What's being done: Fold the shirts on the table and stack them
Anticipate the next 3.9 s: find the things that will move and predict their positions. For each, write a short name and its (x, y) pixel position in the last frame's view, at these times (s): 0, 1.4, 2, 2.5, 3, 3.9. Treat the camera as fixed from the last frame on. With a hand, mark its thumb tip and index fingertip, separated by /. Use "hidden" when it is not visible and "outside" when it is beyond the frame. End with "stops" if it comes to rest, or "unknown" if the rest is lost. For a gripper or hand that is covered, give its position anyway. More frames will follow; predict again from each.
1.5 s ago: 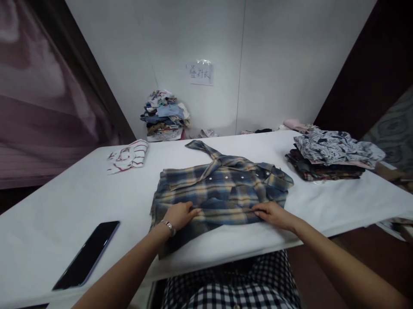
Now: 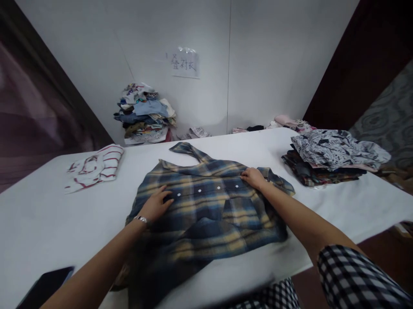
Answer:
blue and yellow plaid shirt: (206, 210) (210, 211) (205, 221) (210, 216) (195, 213) (205, 199)
left hand: (172, 199)/(172, 194) (134, 276)/(143, 260) (169, 292)/(171, 254) (139, 287)/(153, 267) (112, 245)/(117, 239) (126, 221)/(124, 210)
right hand: (241, 177)/(240, 178) (269, 245)/(256, 229) (358, 258)/(333, 217) unknown

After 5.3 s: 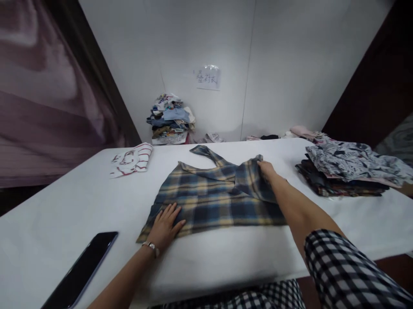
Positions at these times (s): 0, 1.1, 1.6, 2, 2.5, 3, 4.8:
blue and yellow plaid shirt: (214, 197) (224, 197) (225, 201) (221, 199) (224, 202) (222, 206) (225, 206)
right hand: (251, 162)/(250, 163) (285, 218)/(277, 211) (284, 221)/(277, 211) (232, 194)/(228, 189) (227, 188)/(226, 189) (229, 168)/(228, 169) (215, 151)/(216, 151)

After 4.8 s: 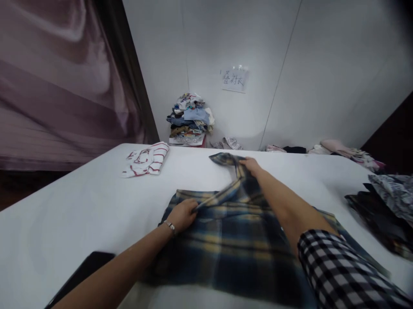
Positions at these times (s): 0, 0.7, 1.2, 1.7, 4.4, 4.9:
blue and yellow plaid shirt: (248, 236) (250, 245) (248, 246) (254, 276) (240, 238) (246, 246)
left hand: (195, 211)/(198, 212) (179, 216)/(189, 214) (173, 228)/(183, 219) (228, 247)/(243, 249) (231, 230)/(225, 214) outside
right hand: (239, 161)/(239, 160) outside/(309, 272) (360, 296)/(354, 285) outside (324, 202)/(325, 202) unknown

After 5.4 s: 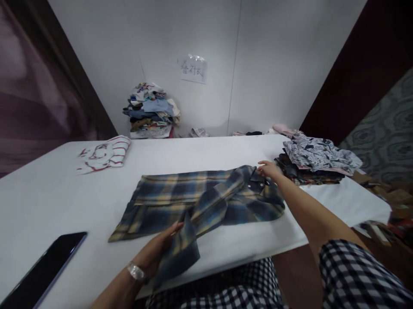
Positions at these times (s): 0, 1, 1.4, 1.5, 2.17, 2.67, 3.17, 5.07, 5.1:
blue and yellow plaid shirt: (203, 202) (219, 202) (217, 200) (218, 199) (206, 202) (200, 202) (207, 199) (213, 204) (213, 204)
left hand: (178, 223)/(187, 229) (153, 206)/(156, 209) (154, 180)/(155, 187) (154, 180)/(153, 183) (149, 187)/(141, 188) (146, 187)/(139, 191) unknown
right hand: (257, 167)/(255, 165) (251, 170)/(251, 172) (244, 172)/(243, 169) (245, 172)/(244, 171) (242, 167)/(241, 165) (220, 186)/(221, 178) (201, 198)/(199, 184) (188, 219)/(189, 201) (189, 216)/(190, 201)

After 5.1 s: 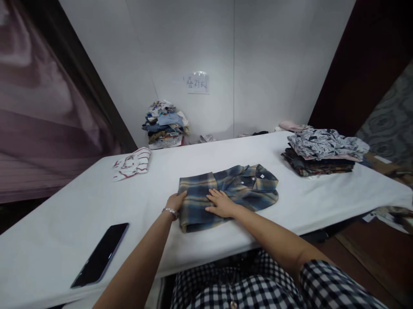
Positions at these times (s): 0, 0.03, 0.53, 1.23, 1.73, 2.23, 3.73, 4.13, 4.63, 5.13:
blue and yellow plaid shirt: (226, 196) (226, 196) (246, 188) (243, 189) (243, 190) (243, 192) (231, 209) (230, 207) (232, 211) (230, 212)
left hand: (188, 190)/(187, 194) (188, 189)/(188, 193) (223, 173)/(221, 172) (221, 181)/(212, 182) (226, 187)/(219, 186) (229, 169)/(222, 161) (208, 209)/(210, 203) (206, 191)/(205, 193) (209, 205)/(209, 211) (208, 204)/(204, 202)
right hand: (206, 208)/(205, 195) (206, 206)/(206, 194) (253, 176)/(245, 179) (244, 187)/(240, 176) (248, 189)/(243, 182) (268, 211)/(268, 208) (264, 210)/(259, 197) (256, 188)/(255, 191) (260, 210)/(257, 206) (255, 199)/(253, 197)

